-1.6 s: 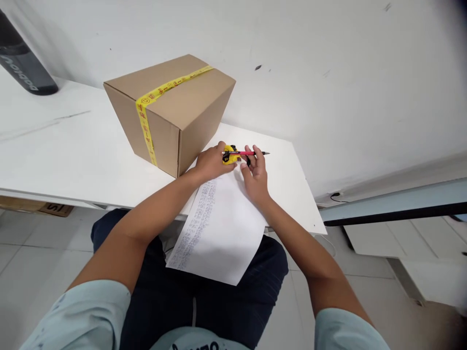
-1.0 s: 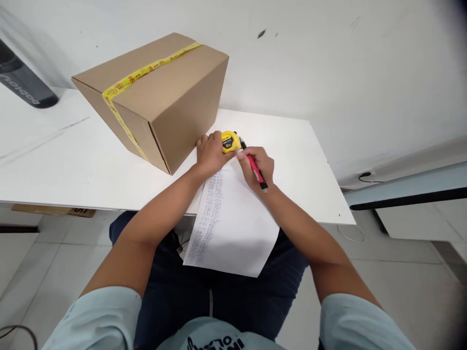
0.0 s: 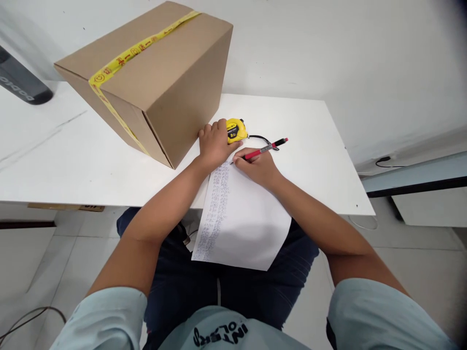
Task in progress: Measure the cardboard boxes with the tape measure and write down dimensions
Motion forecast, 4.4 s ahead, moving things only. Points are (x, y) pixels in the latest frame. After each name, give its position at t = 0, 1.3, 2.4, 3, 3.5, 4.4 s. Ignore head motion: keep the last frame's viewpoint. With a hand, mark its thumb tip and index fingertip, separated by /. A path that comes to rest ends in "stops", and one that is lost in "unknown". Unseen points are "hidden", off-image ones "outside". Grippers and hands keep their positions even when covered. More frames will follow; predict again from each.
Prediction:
red and black pen: (260, 151) (259, 150) (260, 148) (262, 145) (264, 145) (235, 175)
left hand: (239, 143)/(227, 129) (240, 142)/(229, 128) (241, 144)/(230, 128) (240, 143)/(230, 128) (243, 143)/(232, 127) (253, 135)/(234, 138)
right hand: (236, 160)/(240, 167) (233, 160)/(241, 167) (239, 160)/(241, 165) (241, 160)/(242, 165) (240, 154)/(242, 159) (228, 156)/(224, 151)

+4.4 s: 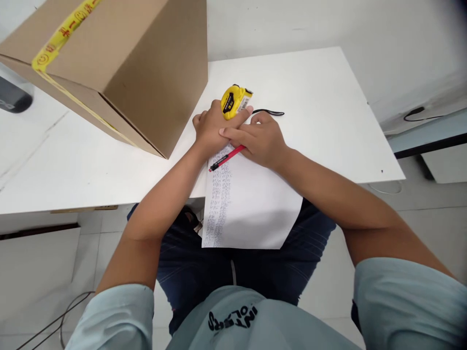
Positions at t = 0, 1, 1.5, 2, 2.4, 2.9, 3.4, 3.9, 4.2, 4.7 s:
yellow tape measure: (236, 101) (233, 98) (232, 96) (217, 105) (224, 106) (204, 87) (212, 94) (216, 95) (218, 95) (238, 79)
red and black pen: (228, 157) (224, 161) (227, 160) (266, 81) (259, 97) hidden hidden hidden hidden hidden
left hand: (249, 107)/(228, 115) (249, 100)/(229, 116) (246, 98)/(227, 114) (237, 104)/(215, 102) (245, 119)/(223, 101) (222, 95)/(197, 81) (227, 103)/(203, 83) (226, 108)/(208, 82) (224, 109)/(208, 83) (219, 122)/(192, 75)
right hand: (222, 137)/(218, 132) (227, 135)/(228, 136) (225, 142)/(231, 142) (263, 102)/(269, 110) (263, 95)/(261, 109) (258, 81)/(242, 84) (288, 65)/(243, 72) (271, 56)/(242, 76) (235, 87)/(232, 86) (249, 71)/(246, 74)

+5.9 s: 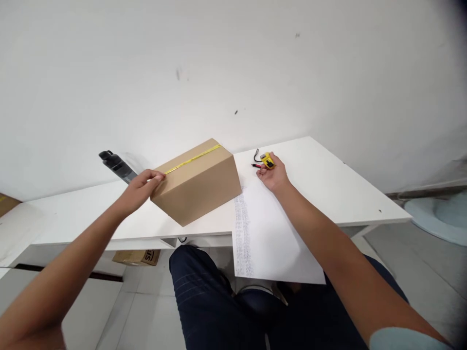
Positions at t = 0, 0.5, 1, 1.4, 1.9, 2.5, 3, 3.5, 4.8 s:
cardboard box with yellow tape: (197, 180) (197, 181) (182, 186) (190, 188) (182, 193) stops
yellow tape measure: (268, 161) (267, 163) (261, 162) (260, 160) (247, 156) (212, 262) (217, 290) (225, 272) (225, 231)
left hand: (161, 176)/(162, 180) (179, 176)/(173, 165) (152, 191)/(157, 177) (160, 189)/(153, 164) (204, 330)/(209, 324) (216, 279)/(204, 239) (216, 311)/(218, 272) (221, 289)/(225, 259) (195, 239)/(204, 230)
right hand: (270, 152)/(265, 159) (270, 154)/(266, 160) (262, 153)/(262, 160) (254, 155)/(258, 160) (260, 140)/(242, 161) (227, 234)/(217, 271) (223, 305)/(205, 264) (224, 285)/(216, 252) (216, 234)/(219, 225)

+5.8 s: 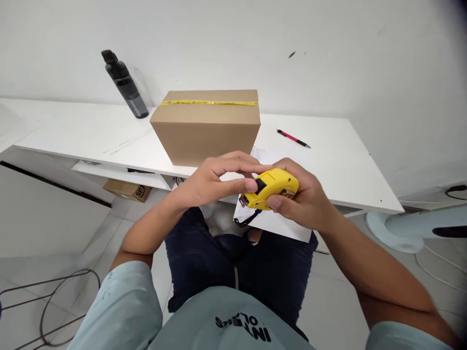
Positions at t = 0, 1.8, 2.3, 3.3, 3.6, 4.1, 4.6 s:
cardboard box with yellow tape: (208, 125) (208, 125) (208, 125) (208, 125) (208, 125) (196, 119) (191, 122)
yellow tape measure: (270, 189) (297, 106) (279, 103) (288, 102) (260, 162) (281, 161) (285, 152)
left hand: (259, 190)/(274, 176) (148, 109)/(145, 122) (155, 108)/(161, 106) (119, 84)/(111, 103) (222, 157)/(202, 177) (254, 144)/(245, 119) (255, 120)/(239, 120)
right hand: (257, 199)/(261, 184) (287, 113)/(300, 90) (272, 112)/(274, 95) (279, 115)/(290, 88) (254, 173)/(263, 138) (278, 163)/(278, 156) (283, 149)/(282, 149)

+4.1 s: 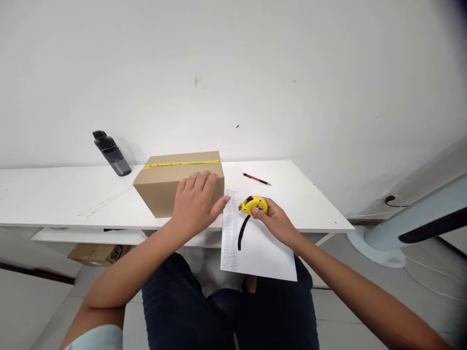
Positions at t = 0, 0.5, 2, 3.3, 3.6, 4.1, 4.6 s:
cardboard box with yellow tape: (177, 180) (174, 180) (217, 173) (224, 173) stops
yellow tape measure: (253, 205) (256, 195) hidden (279, 160) (256, 167) (277, 162) (271, 165)
left hand: (225, 197)/(216, 178) (224, 176)/(213, 176) (210, 194)/(214, 182) (185, 190)/(189, 181) (203, 193)/(205, 181) (209, 192)/(203, 185) (209, 191)/(202, 185)
right hand: (250, 208)/(251, 200) (253, 193)/(254, 192) unknown

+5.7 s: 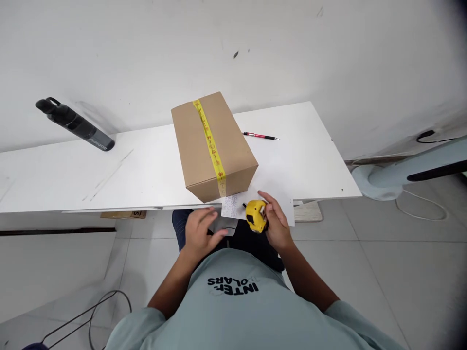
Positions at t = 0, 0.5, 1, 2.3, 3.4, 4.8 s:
cardboard box with yellow tape: (213, 147) (196, 149) (171, 169) (178, 165) stops
yellow tape measure: (256, 216) (235, 213) (209, 207) (193, 222) (216, 161) (230, 199)
left hand: (226, 228)/(216, 213) (183, 206)/(170, 193) (181, 224)/(169, 213) (166, 241)/(165, 240) (153, 211)/(146, 202) (226, 225)/(214, 205)
right hand: (266, 203)/(257, 192) (241, 200)/(244, 182) (210, 193)/(207, 176) (198, 227)/(200, 204) (222, 162)/(227, 141) (236, 202)/(234, 181)

